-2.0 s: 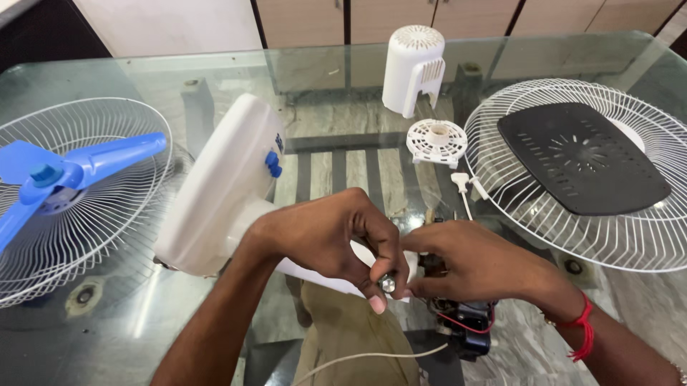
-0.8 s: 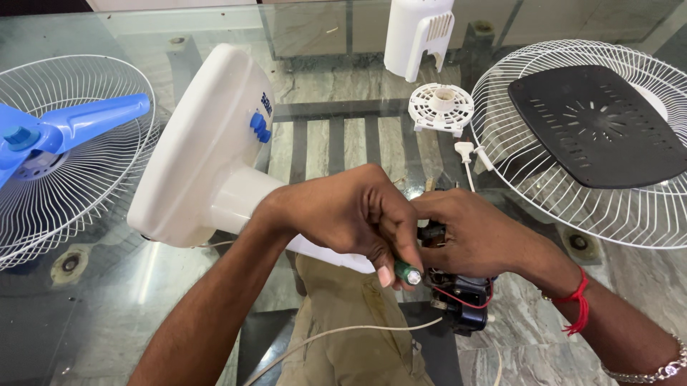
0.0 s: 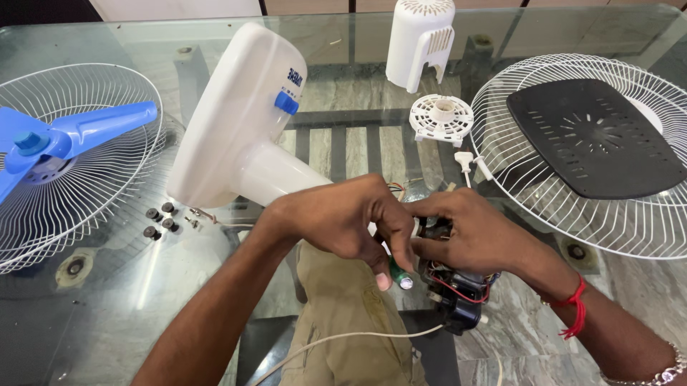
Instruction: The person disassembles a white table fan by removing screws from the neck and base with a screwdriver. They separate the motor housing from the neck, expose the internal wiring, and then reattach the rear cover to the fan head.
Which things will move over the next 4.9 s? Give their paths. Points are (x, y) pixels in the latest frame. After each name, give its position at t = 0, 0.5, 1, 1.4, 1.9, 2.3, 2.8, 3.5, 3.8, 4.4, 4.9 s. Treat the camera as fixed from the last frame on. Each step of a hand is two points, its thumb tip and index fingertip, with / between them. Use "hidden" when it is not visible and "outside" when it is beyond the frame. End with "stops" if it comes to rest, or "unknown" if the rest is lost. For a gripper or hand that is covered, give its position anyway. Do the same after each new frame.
white fan base with neck: (253, 155) (254, 152) (275, 139) (273, 137) (276, 143) (265, 152) stops
green screwdriver: (399, 276) (402, 266) (411, 257) (403, 230) (401, 238) (394, 230) (374, 233) (395, 225) (394, 226) (391, 230) (385, 225)
black fan motor with wires: (457, 289) (458, 290) (432, 314) stops
left hand: (387, 286)/(408, 270) (388, 280)/(411, 259) (394, 258)/(402, 235) (306, 244)/(352, 177) (324, 200)/(345, 171) (324, 205)/(338, 176) stops
right hand: (413, 249)/(397, 221) (415, 252)/(399, 220) (401, 269)/(404, 241) (386, 239)/(398, 213) (384, 241)/(401, 236) (432, 213)/(437, 229) (383, 237)/(434, 223) (403, 184)/(430, 219) (379, 238)/(437, 227) (400, 159)/(421, 222) (389, 156)/(421, 214)

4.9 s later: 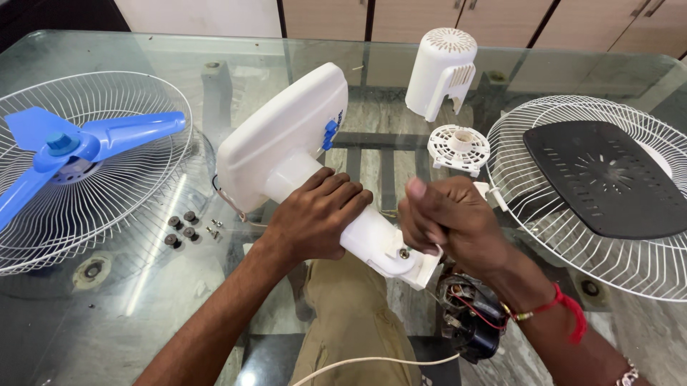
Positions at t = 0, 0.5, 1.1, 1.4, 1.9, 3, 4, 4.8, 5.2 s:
left hand: (341, 227)/(365, 196) (340, 228)/(364, 197) (339, 228)/(365, 196) (339, 228)/(365, 198) (340, 230)/(366, 196) (340, 231)/(366, 199) (338, 231)/(367, 198) (333, 241)/(369, 208) (328, 247)/(368, 205)
right hand: (421, 182)/(447, 239) (436, 204)/(447, 251) (417, 192)/(436, 241) (442, 176)/(439, 237) (410, 231)/(455, 258) (416, 261)/(458, 276) (418, 236)/(453, 273) (407, 243)/(418, 271) (434, 242)/(443, 269)

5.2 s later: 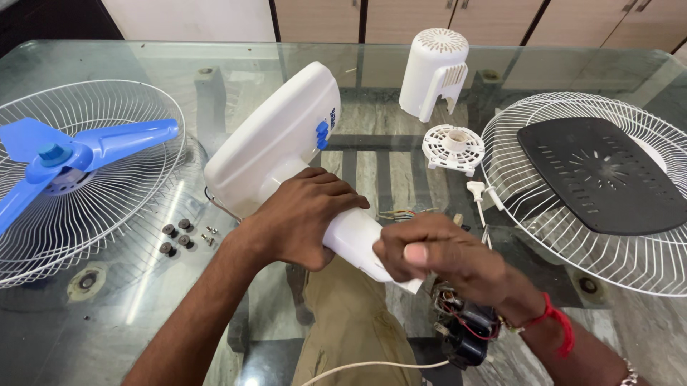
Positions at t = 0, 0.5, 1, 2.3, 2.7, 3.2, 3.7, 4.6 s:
white fan base with neck: (284, 167) (285, 167) (284, 169) (272, 175) (266, 176) stops
green screwdriver: hidden (417, 258) (416, 262) (420, 223) (420, 213) (419, 224) (421, 228) (421, 215)
left hand: (322, 250)/(361, 207) (322, 253)/(363, 207) (333, 259)/(364, 210) (338, 256)/(353, 210) (340, 250)/(347, 203) (334, 255)/(341, 205) (330, 253)/(343, 206) (351, 176)/(348, 179)
right hand: (424, 243)/(435, 270) (409, 283)/(426, 252) (420, 287)/(445, 268) (418, 234)/(421, 209) (419, 223)/(422, 198) (413, 240)/(422, 209) (416, 241)/(421, 219) (404, 233)/(410, 190)

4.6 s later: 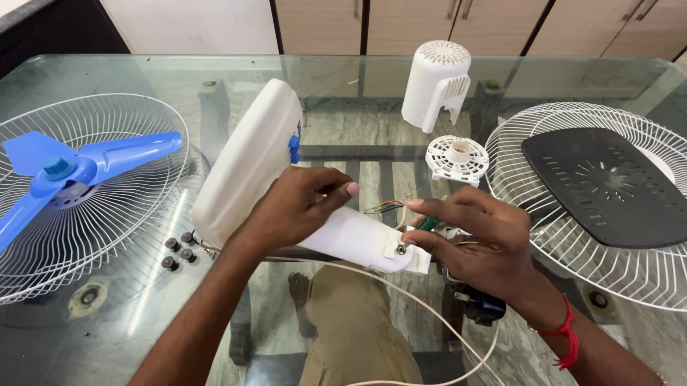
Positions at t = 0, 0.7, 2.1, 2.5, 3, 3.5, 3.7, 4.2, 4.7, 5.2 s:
green screwdriver: (425, 227) (426, 234) (424, 237) (423, 234) (428, 247) (428, 223) (429, 229) (428, 235) (429, 238) (423, 247)
left hand: (355, 188)/(352, 191) (357, 202)/(348, 209) (356, 201)/(338, 219) stops
right hand: (409, 246)/(414, 203) (429, 244)/(410, 215) (414, 268)/(412, 224) (407, 255)/(406, 211) (451, 255)/(407, 232) (407, 239)/(415, 185) (407, 242)/(413, 193) (430, 245)/(404, 213) (406, 256)/(408, 211) (421, 262)/(400, 228)

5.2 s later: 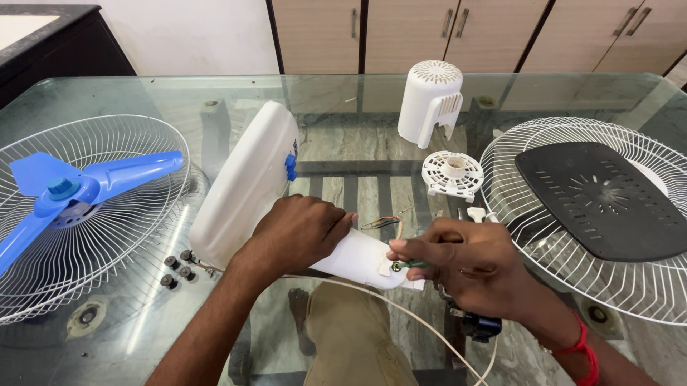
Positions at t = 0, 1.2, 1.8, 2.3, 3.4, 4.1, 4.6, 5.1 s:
green screwdriver: (416, 263) (420, 259) (429, 239) (426, 249) (419, 250) (418, 251) (423, 248) (414, 249)
right hand: (415, 277)/(394, 245) (414, 275)/(395, 230) (412, 250)/(417, 206) (412, 268)/(403, 229) (407, 270)/(396, 222) (418, 297)/(401, 230) (417, 268)/(403, 217) (413, 280)/(398, 225)

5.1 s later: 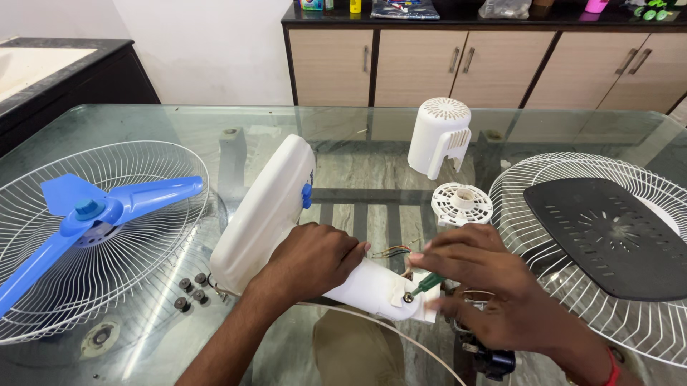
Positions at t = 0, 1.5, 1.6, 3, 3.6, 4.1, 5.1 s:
right hand: (427, 314)/(413, 259) (424, 306)/(408, 251) (426, 307)/(404, 254) (411, 326)/(405, 242) (421, 303)/(407, 240) (410, 320)/(402, 247) (416, 313)/(411, 257)

